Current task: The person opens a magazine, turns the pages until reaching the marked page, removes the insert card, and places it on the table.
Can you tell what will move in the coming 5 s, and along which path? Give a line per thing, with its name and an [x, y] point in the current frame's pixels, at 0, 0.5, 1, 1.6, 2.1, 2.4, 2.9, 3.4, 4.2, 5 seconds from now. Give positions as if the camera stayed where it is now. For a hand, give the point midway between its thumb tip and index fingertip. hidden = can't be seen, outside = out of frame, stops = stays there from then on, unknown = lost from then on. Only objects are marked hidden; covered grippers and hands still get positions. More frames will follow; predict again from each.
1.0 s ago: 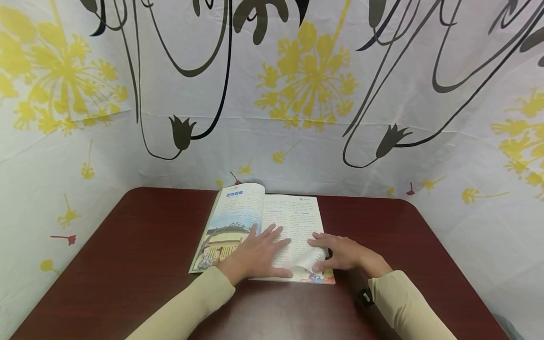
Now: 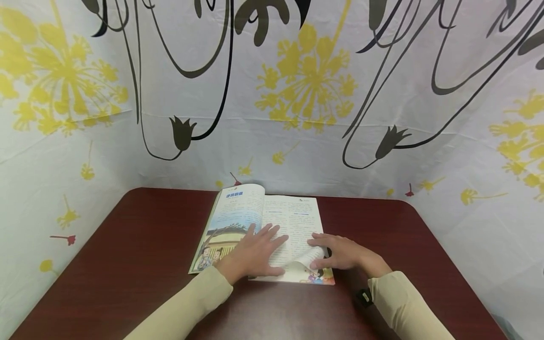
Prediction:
left hand: [290, 253] [288, 247] [285, 234] [283, 234] [284, 243] [283, 242] [276, 243] [270, 243] [267, 238] [277, 241]
right hand: [315, 253] [320, 247] [327, 244] [320, 262] stops

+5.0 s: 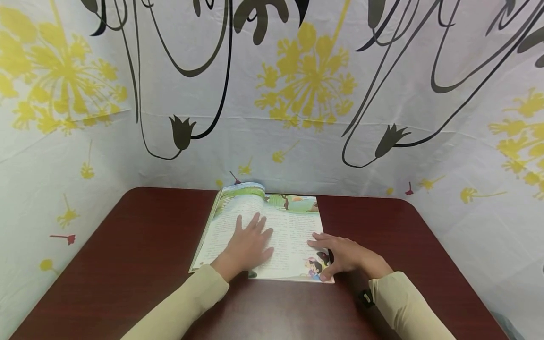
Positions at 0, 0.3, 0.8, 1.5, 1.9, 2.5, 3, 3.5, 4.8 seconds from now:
left hand: [277, 239] [291, 254] [294, 260] [291, 254] [288, 247] [291, 233] [290, 235] [282, 237] [271, 237]
right hand: [319, 259] [318, 258] [316, 256] [316, 254] [316, 245] [323, 222] [319, 235] [314, 252] [314, 253]

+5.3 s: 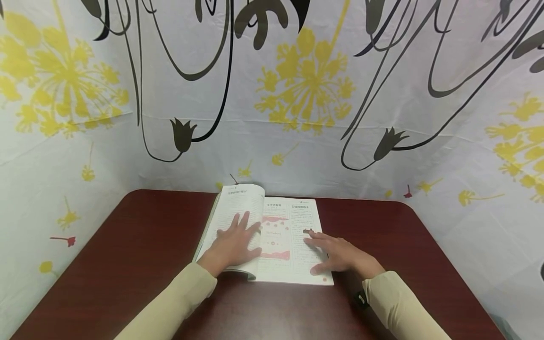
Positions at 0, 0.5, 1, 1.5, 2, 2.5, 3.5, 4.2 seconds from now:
right hand: [313, 254] [313, 253] [304, 238] [290, 228] [286, 233] [283, 234] [286, 229] [296, 223]

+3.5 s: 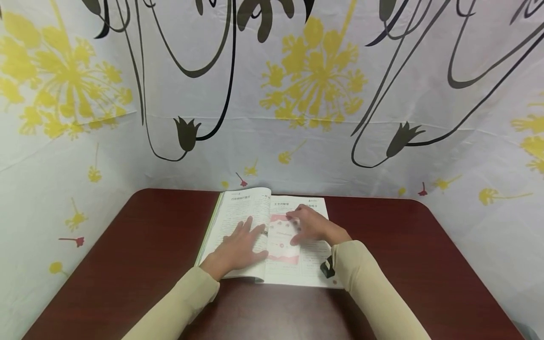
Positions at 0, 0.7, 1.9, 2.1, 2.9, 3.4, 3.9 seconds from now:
pink and white insert card: [284, 238] [286, 242] [306, 233] [315, 232] [354, 240] [367, 249] [370, 251]
right hand: [294, 230] [304, 223] [328, 212] [338, 212] [372, 220] [382, 228] [380, 231]

